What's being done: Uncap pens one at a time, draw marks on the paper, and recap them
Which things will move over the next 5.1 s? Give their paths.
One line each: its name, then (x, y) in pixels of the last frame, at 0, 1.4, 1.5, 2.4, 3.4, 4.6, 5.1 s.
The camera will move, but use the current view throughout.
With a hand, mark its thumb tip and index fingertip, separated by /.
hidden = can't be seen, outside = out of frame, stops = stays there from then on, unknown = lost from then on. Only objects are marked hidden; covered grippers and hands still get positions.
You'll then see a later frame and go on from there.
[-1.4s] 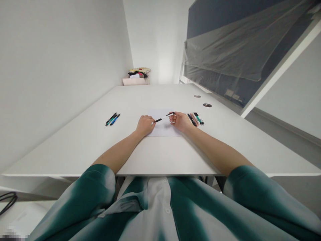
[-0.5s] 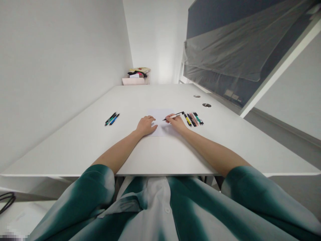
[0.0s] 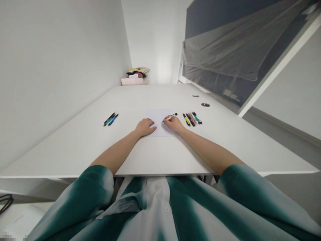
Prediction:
black pen: (170, 117) (170, 116) (167, 117) (167, 117) (164, 131) (185, 117) (185, 116)
left hand: (156, 127)/(154, 124) (155, 124)/(156, 123) (154, 123)/(155, 123) (152, 121)/(153, 121) (154, 123)/(156, 122) (151, 121)/(152, 118) (151, 121)/(152, 119)
right hand: (164, 120)/(164, 122) (165, 115)/(165, 117) (170, 112)/(166, 116) (174, 111)/(166, 116) (160, 128)/(157, 126) (185, 118)/(185, 118) (186, 118)/(186, 117)

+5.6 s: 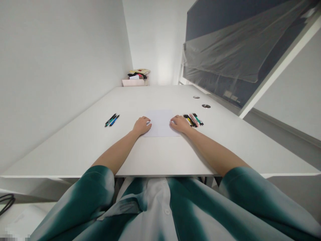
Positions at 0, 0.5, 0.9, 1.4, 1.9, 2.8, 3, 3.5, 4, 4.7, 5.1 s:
blue pen with black grip: (114, 120) (114, 120) (114, 120) (117, 117) (123, 118) (160, 120) stops
left hand: (150, 124)/(150, 122) (150, 125)/(150, 123) (144, 120)/(142, 119) (116, 121)/(116, 119) (123, 121)/(122, 115) (155, 122)/(155, 114) (151, 121)/(152, 116) (150, 121)/(153, 119) (151, 121)/(150, 120) stops
right hand: (171, 123)/(171, 121) (170, 124)/(170, 122) (170, 124)/(170, 123) (171, 124)/(170, 123) (171, 124)/(170, 123) (164, 123)/(161, 122) (166, 123)/(163, 121) (170, 119)/(170, 118) stops

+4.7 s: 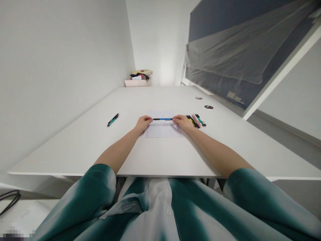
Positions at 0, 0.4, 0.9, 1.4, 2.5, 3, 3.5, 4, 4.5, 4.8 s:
left hand: (153, 121)/(152, 120) (152, 120)/(152, 120) (153, 119)/(151, 120) (153, 119)/(151, 121) (154, 117)/(151, 123) (154, 116)/(151, 123) (154, 117)/(152, 122) (156, 122)/(156, 121) (158, 119)/(156, 125) (157, 119)/(155, 126)
right hand: (172, 120)/(173, 120) (172, 119)/(173, 120) (171, 118)/(173, 120) (172, 118)/(173, 121) (171, 116)/(175, 122) (172, 116)/(175, 123) (172, 117)/(174, 121) (170, 123)/(169, 122) (166, 124)/(166, 127) (166, 124)/(166, 126)

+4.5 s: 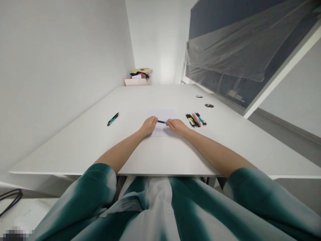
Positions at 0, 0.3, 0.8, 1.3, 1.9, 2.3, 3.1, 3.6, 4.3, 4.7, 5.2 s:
thin pen refill: hidden hidden hidden hidden hidden hidden hidden (159, 122) (161, 123) (165, 125) (165, 125)
left hand: (158, 118)/(156, 124) (157, 118)/(155, 125) (155, 116)/(158, 119) (159, 121)/(158, 126) (158, 122)/(158, 125) (158, 123)/(159, 123) (158, 124)/(160, 122) (157, 122)/(158, 123) (155, 124)/(156, 124) (158, 126)/(160, 126) (159, 126)/(160, 127)

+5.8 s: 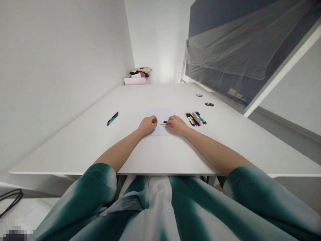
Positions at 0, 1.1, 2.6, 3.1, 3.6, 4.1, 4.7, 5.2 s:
left hand: (156, 124)/(158, 122) (147, 123)/(148, 121) (147, 122)/(147, 120) (149, 120)/(151, 118) (162, 126)/(163, 126) (159, 125)/(160, 126) (157, 124)/(158, 125) (160, 124)/(161, 125)
right hand: (167, 126)/(166, 126) (173, 121)/(172, 122) (173, 121)/(172, 122) (172, 120)/(170, 120) (167, 124)/(166, 125) (168, 124)/(167, 125) (167, 124)/(166, 125) (165, 125)/(163, 124)

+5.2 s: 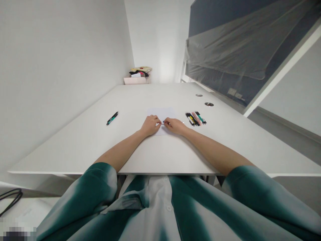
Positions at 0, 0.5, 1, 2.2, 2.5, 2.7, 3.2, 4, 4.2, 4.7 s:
thin pen refill: (164, 124) (164, 124) (164, 123) (165, 124) (165, 124) (164, 124) (159, 120) (155, 119) (156, 119) hidden
left hand: (160, 124)/(161, 125) (155, 126)/(155, 126) (158, 124)/(160, 124) (162, 125)/(164, 125) (162, 125)/(164, 125) (161, 124)/(162, 124) (153, 121)/(154, 122) (150, 120)/(151, 121) (151, 121)/(152, 121) (157, 123)/(158, 123)
right hand: (165, 125)/(163, 124) (166, 125)/(164, 125) (166, 125)/(164, 124) (167, 126)/(165, 125) (167, 126)/(164, 126) (166, 125)/(163, 124) (170, 122)/(168, 121) (171, 121)/(167, 120) (170, 121)/(166, 120) (166, 123)/(161, 122)

